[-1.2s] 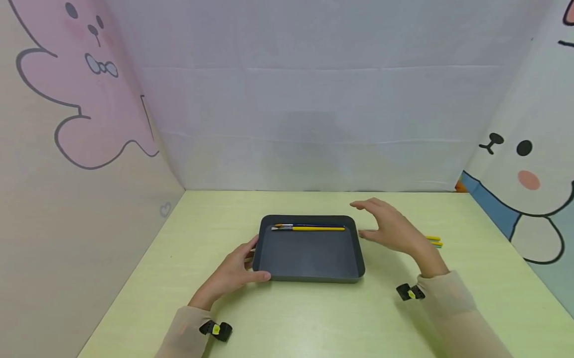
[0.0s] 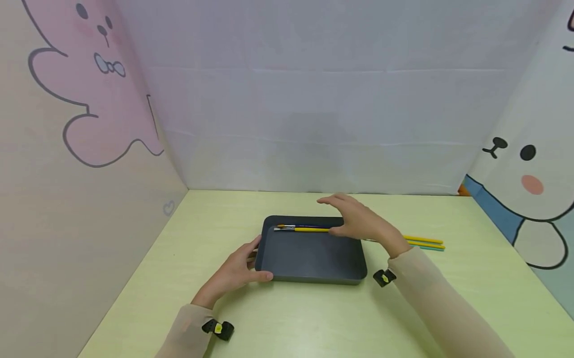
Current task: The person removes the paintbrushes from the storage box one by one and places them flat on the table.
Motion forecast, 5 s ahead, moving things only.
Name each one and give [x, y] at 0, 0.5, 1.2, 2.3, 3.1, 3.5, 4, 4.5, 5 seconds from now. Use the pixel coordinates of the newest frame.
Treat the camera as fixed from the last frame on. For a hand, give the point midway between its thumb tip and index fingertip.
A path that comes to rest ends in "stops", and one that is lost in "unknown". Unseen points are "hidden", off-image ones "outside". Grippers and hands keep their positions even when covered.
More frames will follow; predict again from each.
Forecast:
yellow flat paintbrush: [310, 230] [310, 230] [310, 230] [309, 234] [309, 237] [309, 238] [310, 238] [312, 237] [326, 229]
right hand: [323, 216] [309, 224] [306, 232] [306, 239] [310, 241] [311, 239] [313, 238] [315, 236] [331, 230]

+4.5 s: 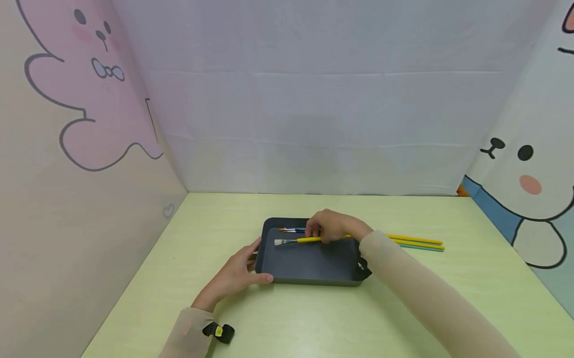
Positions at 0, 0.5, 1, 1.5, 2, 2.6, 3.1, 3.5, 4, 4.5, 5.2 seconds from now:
yellow flat paintbrush: [313, 240] [327, 232] [347, 231] [368, 235] [384, 233] [400, 235] [404, 240] [403, 243] stops
right hand: [315, 238] [332, 232] [352, 232] [371, 235] [385, 235] [400, 236] [404, 242] [404, 245] stops

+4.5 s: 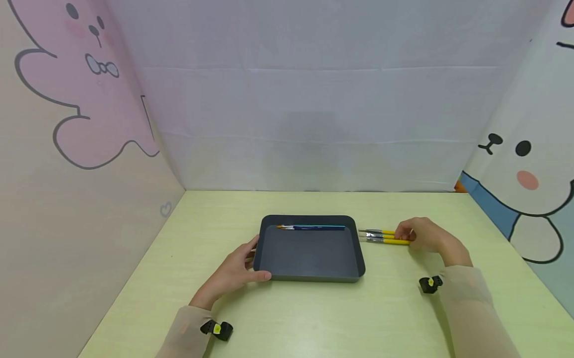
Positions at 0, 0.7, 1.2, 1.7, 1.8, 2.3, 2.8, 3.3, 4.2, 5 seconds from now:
right hand: [404, 244] [405, 245] [399, 237] [384, 228] [381, 226] [367, 222] [358, 220] [344, 222] [320, 228] [305, 235]

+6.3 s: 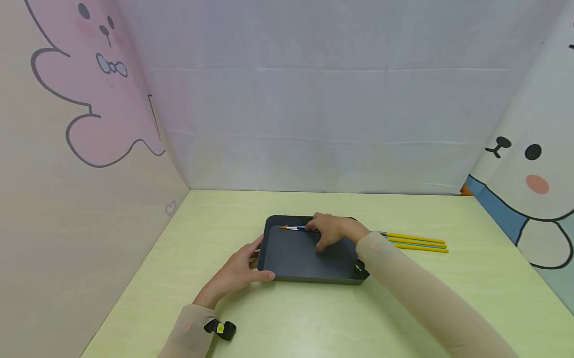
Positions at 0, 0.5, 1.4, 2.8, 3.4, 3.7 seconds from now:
thin black paintbrush: hidden [316, 232] [318, 236] [320, 240] [333, 232] [351, 230]
right hand: [308, 239] [310, 240] [311, 240] [316, 239] [332, 232] [350, 231]

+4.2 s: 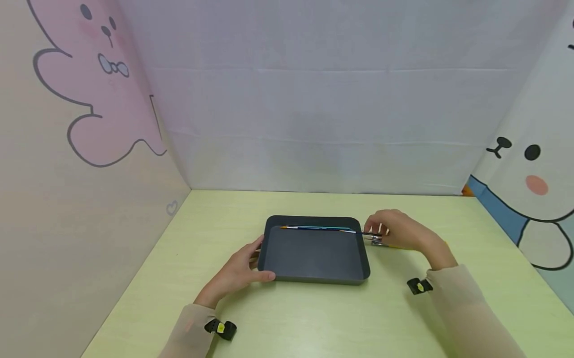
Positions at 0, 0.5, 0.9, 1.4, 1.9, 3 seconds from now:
thin black paintbrush: [376, 234] [389, 234] [402, 239] [405, 244] [405, 247] [405, 251]
right hand: [374, 235] [386, 236] [397, 241] [401, 246] [405, 248] [403, 250]

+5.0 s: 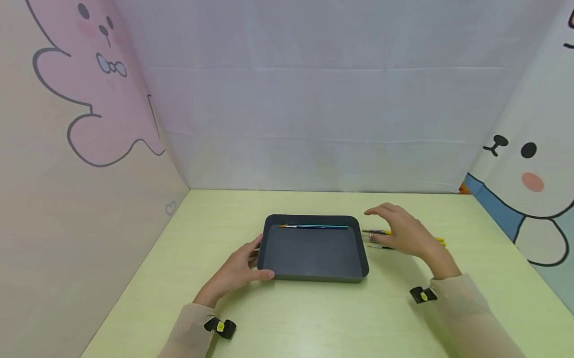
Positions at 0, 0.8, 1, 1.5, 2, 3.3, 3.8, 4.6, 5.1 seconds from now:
dark blue paintbrush with orange bristles: [314, 227] [314, 227] [314, 227] [314, 227] [314, 227] [314, 227] [313, 230] [314, 237] [315, 240]
right hand: [368, 225] [349, 224] [347, 225] [338, 223] [320, 224] [307, 236] [308, 238] [311, 240] [313, 240]

